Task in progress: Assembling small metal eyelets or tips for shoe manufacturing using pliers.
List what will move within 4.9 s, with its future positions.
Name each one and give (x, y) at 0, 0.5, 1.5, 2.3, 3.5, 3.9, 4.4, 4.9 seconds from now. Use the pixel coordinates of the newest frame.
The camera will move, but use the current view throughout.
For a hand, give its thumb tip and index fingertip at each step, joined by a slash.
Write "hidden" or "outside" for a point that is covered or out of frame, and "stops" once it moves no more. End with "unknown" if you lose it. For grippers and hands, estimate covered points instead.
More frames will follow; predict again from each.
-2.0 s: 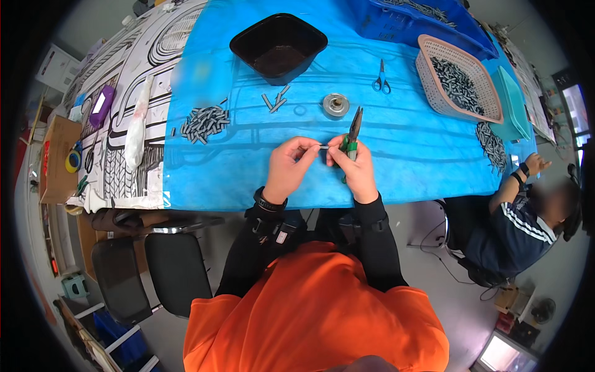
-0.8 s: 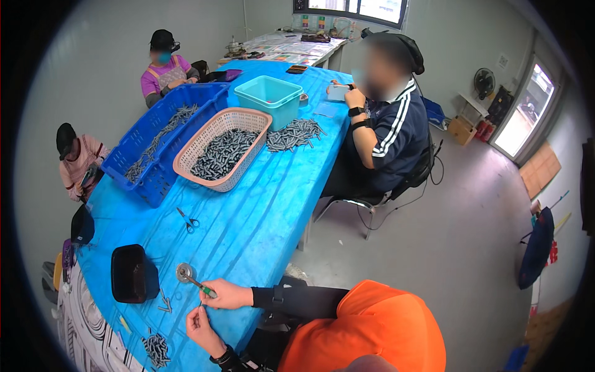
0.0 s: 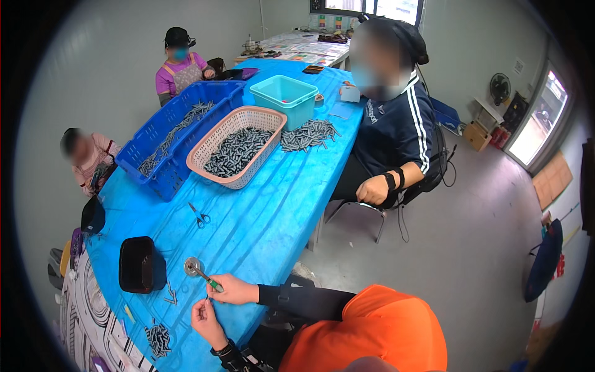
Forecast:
green-handled pliers: (211, 282) (210, 281) (223, 257) (222, 258) (216, 280) (218, 279) (219, 277) (230, 265)
small gray tube tip: (208, 298) (208, 298) (190, 267) (191, 263) (197, 274) (200, 274) (194, 285) (163, 334)
left hand: (206, 302)/(206, 302) (206, 301)/(207, 302) (188, 271)/(188, 273) (189, 266)/(186, 266) (196, 278)/(196, 276) (196, 279)/(196, 279) (192, 291)/(192, 288) (166, 336)/(159, 334)
right hand: (211, 294)/(211, 293) (210, 293)/(211, 291) (220, 271)/(219, 269) (221, 274)/(218, 271) (223, 297)/(220, 293) (229, 295)/(225, 291) (227, 294)/(220, 288) (236, 281)/(230, 275)

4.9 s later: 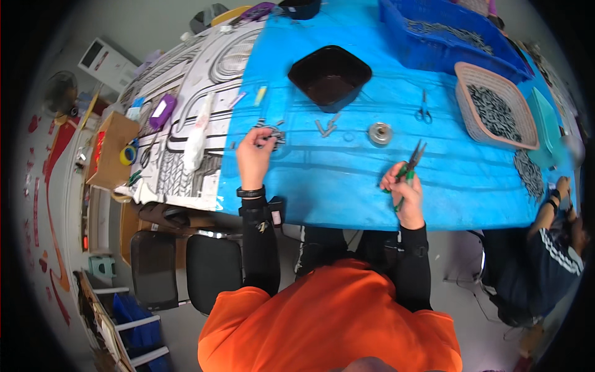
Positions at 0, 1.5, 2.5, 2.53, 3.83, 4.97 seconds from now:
green-handled pliers: (408, 170) (375, 151) (400, 167) (400, 168) (400, 169) (394, 165)
small gray tube tip: (329, 131) (329, 126) (375, 173) (375, 173) (376, 170) (376, 125)
left hand: (276, 139)/(271, 131) (328, 133)/(326, 134) (371, 174)/(367, 164) (371, 175)/(368, 164) (371, 174)/(372, 172) (372, 125)/(367, 123)
right hand: (395, 185)/(397, 174) (361, 165)/(362, 158) (381, 173)/(380, 170) (382, 173)/(380, 171) (381, 171)/(380, 173) (379, 171)/(376, 168)

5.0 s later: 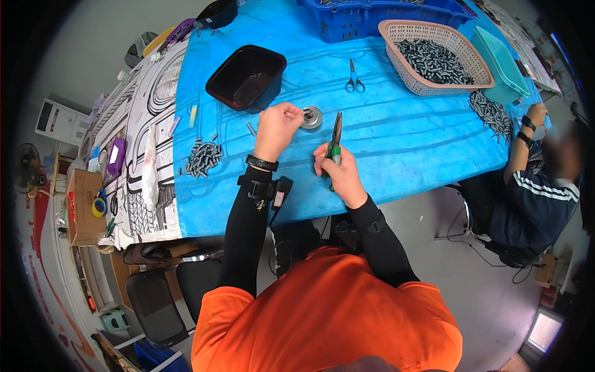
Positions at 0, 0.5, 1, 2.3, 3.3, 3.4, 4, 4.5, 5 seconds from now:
green-handled pliers: (335, 147) (332, 150) (322, 154) (331, 153) (326, 165) (361, 208) (397, 250) (392, 252) (395, 256)
small gray tube tip: (305, 113) (306, 120) (312, 131) (224, 157) hidden hidden hidden hidden hidden
left hand: (302, 114)/(297, 113) (302, 121)/(299, 120) (308, 133)/(307, 131) (221, 161)/(218, 156) (243, 204)/(261, 223) (230, 235)/(250, 254) (241, 269)/(252, 290) (269, 221)/(274, 241) (246, 279)/(254, 300)
right hand: (320, 157)/(317, 155) (319, 163)/(317, 157) (311, 170)/(313, 166) (325, 172)/(323, 162) (324, 193)/(320, 185) (364, 236)/(353, 230) (413, 275)/(399, 270) (404, 274)/(392, 269) (411, 278)/(397, 275)

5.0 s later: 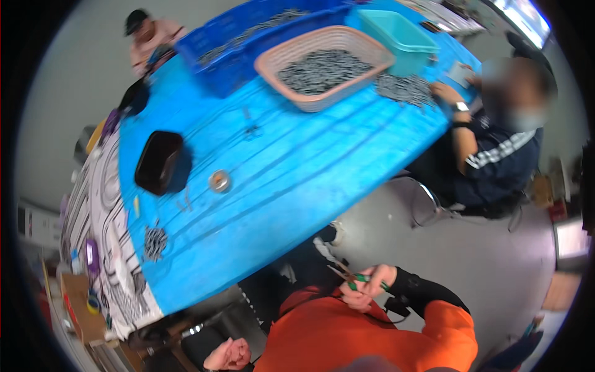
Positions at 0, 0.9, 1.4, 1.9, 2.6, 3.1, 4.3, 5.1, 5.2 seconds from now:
green-handled pliers: (352, 278) (275, 238) (263, 216) (250, 204) (265, 202) stops
small gray tube tip: (180, 206) (180, 206) (184, 194) (196, 205) (226, 230) (229, 225) (229, 225) (212, 201) (212, 188)
left hand: (230, 336)/(246, 352) (209, 224)/(204, 226) (187, 195)/(179, 188) (197, 214)/(195, 210) (244, 222)/(242, 214) (246, 224)/(245, 215) (239, 221)/(240, 217) (221, 201)/(221, 202) (216, 189)/(215, 191)
right hand: (376, 293)/(363, 294) (290, 261)/(283, 256) (271, 236)/(263, 232) (250, 226)/(244, 220) (249, 218)/(251, 209) (250, 220)/(253, 209) (247, 220)/(250, 210) (260, 225)/(255, 212) (263, 224)/(257, 212)

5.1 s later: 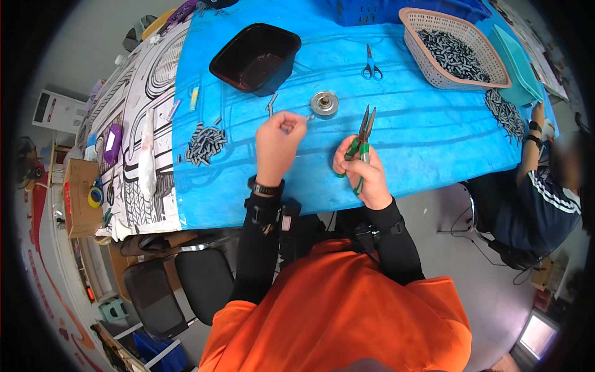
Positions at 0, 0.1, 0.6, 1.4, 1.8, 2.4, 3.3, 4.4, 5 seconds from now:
green-handled pliers: (362, 144) (362, 145) (357, 145) (355, 146) (339, 154) (337, 152) (349, 149) (356, 142) (357, 142)
small gray tube tip: (310, 117) (313, 104) (317, 97) (315, 98) (320, 131) (326, 130) (261, 137) hidden hidden
small gray tube tip: (271, 111) (271, 111) (271, 111) (271, 111) (271, 111) (271, 111) (271, 111) (325, 136) (333, 151)
left hand: (307, 123)/(305, 124) (307, 109)/(303, 110) (311, 98)/(306, 99) (307, 98)/(303, 99) (314, 130)/(316, 132) (321, 131)/(321, 131) (260, 143)/(257, 136) (320, 142)/(322, 135) (328, 155)/(326, 150)
right hand: (346, 163)/(345, 148) (348, 164)/(346, 149) (343, 166)/(341, 152) (343, 166)/(339, 152) (330, 174)/(328, 164) (332, 175)/(333, 167) (345, 171)/(342, 159) (342, 158)/(342, 153) (341, 151)/(340, 151)

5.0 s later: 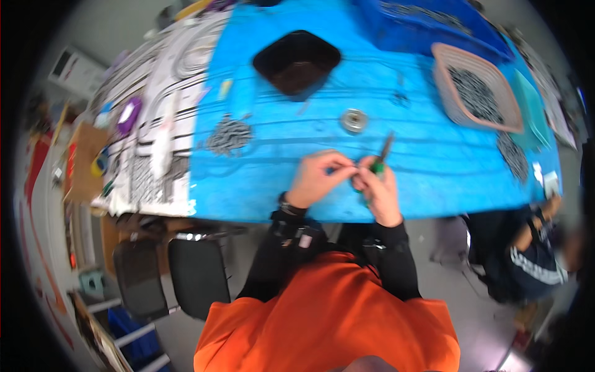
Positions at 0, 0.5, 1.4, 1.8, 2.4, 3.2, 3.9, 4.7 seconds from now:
green-handled pliers: (379, 164) (379, 165) (378, 165) (381, 166) (380, 162) (375, 161) (365, 166) (363, 168)
small gray tube tip: (357, 167) (358, 168) (358, 172) (359, 170) (346, 123) (353, 114) (365, 138) (366, 147)
left hand: (351, 171)/(349, 166) (352, 172)/(348, 165) (352, 171)/(353, 170) (353, 174)/(353, 170) (338, 126)/(334, 125) (345, 113)/(340, 109) (349, 139)/(351, 137) (354, 147)/(356, 144)
right hand: (363, 169)/(362, 169) (361, 171)/(360, 166) (359, 170)/(360, 170) (361, 168)/(362, 170) (362, 168)/(363, 164) (359, 171)/(360, 163) (351, 181)/(350, 169) (353, 186)/(357, 180)

